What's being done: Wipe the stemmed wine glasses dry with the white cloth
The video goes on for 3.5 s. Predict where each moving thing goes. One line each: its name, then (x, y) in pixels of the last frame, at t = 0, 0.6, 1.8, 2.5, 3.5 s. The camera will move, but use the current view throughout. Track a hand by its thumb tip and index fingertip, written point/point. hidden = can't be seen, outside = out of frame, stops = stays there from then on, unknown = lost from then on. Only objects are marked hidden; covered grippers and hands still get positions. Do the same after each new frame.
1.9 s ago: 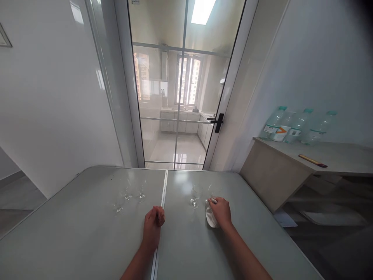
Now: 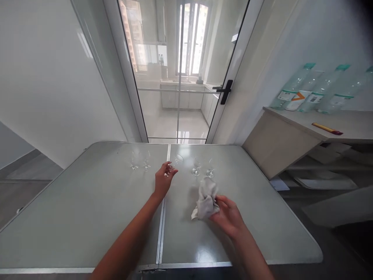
white cloth: (206, 201) (215, 185) (197, 186) (200, 185) (198, 183)
clear stemmed wine glass: (173, 165) (187, 180) (191, 189) stops
left hand: (177, 171)/(172, 165) (186, 185)/(183, 176) (190, 194)/(190, 184) (191, 196)/(191, 188) (190, 194)/(190, 183)
right hand: (216, 196)/(211, 198) (224, 176)/(221, 182) (205, 199)/(190, 186) (201, 194)/(195, 179) (202, 186)/(197, 174)

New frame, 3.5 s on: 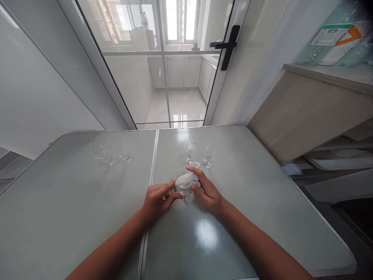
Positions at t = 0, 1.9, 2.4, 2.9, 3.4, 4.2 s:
white cloth: (188, 183) hidden hidden (197, 196) (189, 182) (189, 193)
clear stemmed wine glass: (182, 186) hidden hidden hidden (168, 168) (179, 190)

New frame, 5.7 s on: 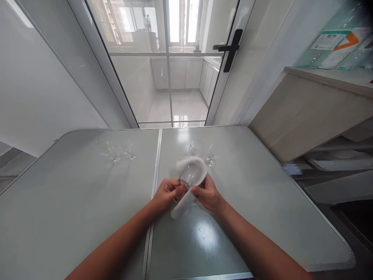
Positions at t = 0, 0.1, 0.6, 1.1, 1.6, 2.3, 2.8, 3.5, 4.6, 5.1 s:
white cloth: (191, 184) (190, 197) (186, 201) (185, 198) (183, 200) (190, 187) (182, 182) (183, 187) (190, 189) (196, 174)
clear stemmed wine glass: (186, 180) (188, 186) (189, 189) (184, 180) (179, 174) (160, 173) (169, 177) (171, 176) (177, 184) (167, 175)
left hand: (185, 188)/(182, 198) (183, 190)/(179, 203) (182, 189)/(185, 193) (185, 185)/(187, 190) (179, 181)/(177, 186) (156, 169)/(159, 159) (176, 184)/(171, 164) (177, 187)/(176, 167) (183, 192)/(179, 174) (177, 181)/(169, 165)
right hand: (193, 190)/(189, 175) (194, 202)/(185, 175) (187, 190)/(185, 187) (186, 187)/(181, 169) (178, 185)/(176, 181) (200, 168)/(197, 171) (180, 189)/(179, 182) (180, 186)/(180, 186) (186, 175)/(185, 174) (202, 172)/(204, 173)

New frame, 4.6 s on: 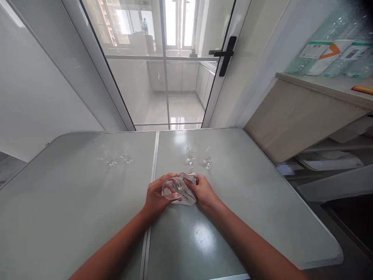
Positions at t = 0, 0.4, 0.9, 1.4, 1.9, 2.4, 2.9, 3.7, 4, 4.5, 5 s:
white cloth: (186, 191) (193, 177) (186, 199) (214, 177) (227, 178) (226, 178) (224, 202) (191, 187) (194, 189) (185, 195) (185, 198)
clear stemmed wine glass: (174, 187) (163, 178) (170, 183) (246, 184) (234, 158) (229, 159) (226, 155) stops
clear stemmed wine glass: (126, 155) (126, 155) (126, 155) (126, 155) (126, 155) (126, 155) (125, 158) (165, 166) (175, 172) (164, 167) (167, 168)
left hand: (180, 195)/(176, 177) (173, 184)/(166, 168) (179, 192)/(173, 171) (158, 173)/(161, 172) (123, 164)/(117, 163) (137, 164)/(123, 163) (136, 159)/(121, 157) (161, 172)/(160, 170) (170, 180)/(168, 174) (161, 173)/(160, 169) (164, 173)/(161, 170)
right hand: (183, 178)/(182, 177) (199, 175)/(200, 175) (182, 188)/(178, 179) (215, 165)/(214, 165) (224, 162)/(224, 163) (220, 163)/(225, 165) (220, 198)/(220, 196) (193, 178)/(189, 170) (196, 178)/(195, 176) (190, 199)/(191, 185) (188, 187)/(191, 190)

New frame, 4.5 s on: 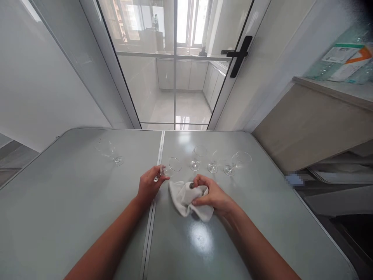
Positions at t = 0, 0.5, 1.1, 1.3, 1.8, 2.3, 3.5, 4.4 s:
white cloth: (189, 199) (190, 202) (227, 171) (223, 172) (193, 192) (189, 190) (189, 186) (192, 190)
clear stemmed wine glass: (169, 168) (172, 169) (174, 171) (178, 177) (184, 193) (182, 187) (183, 187) (186, 189)
left hand: (166, 173)/(165, 170) (169, 175)/(166, 171) (172, 178)/(169, 172) (176, 184)/(174, 177) (178, 194)/(182, 185) (175, 188)/(180, 180) (181, 190)/(181, 183) (182, 191)/(181, 183)
right hand: (195, 204)/(196, 189) (193, 190)/(195, 193) (222, 176)/(234, 178) (211, 181)/(220, 191) (200, 212)/(183, 188) (200, 204)/(191, 172) (200, 195)/(187, 171) (200, 204)/(184, 178)

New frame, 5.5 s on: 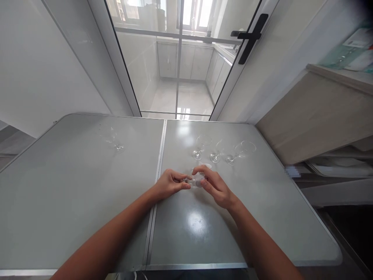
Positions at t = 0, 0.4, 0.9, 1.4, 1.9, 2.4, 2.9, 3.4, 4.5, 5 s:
white cloth: (201, 177) (202, 179) (201, 179) (199, 178) (210, 161) (197, 175) (179, 171) (194, 170) (188, 182) (185, 189)
clear stemmed wine glass: (194, 180) (195, 182) (195, 182) (192, 182) (190, 171) (188, 176) (180, 175) (186, 172) (183, 166) (178, 168)
left hand: (192, 187)/(193, 183) (194, 188)/(195, 184) (195, 189)/(195, 185) (191, 188)/(189, 186) (187, 177)/(185, 177) (186, 182)/(183, 181) unknown
right hand: (200, 180)/(193, 179) (204, 171)/(191, 176) (204, 172)/(191, 180) (201, 175)/(186, 176) (211, 171)/(205, 161) (209, 166)/(191, 164) (189, 181)/(175, 177) (193, 180)/(189, 160) (188, 177)/(180, 169) (181, 184)/(178, 184)

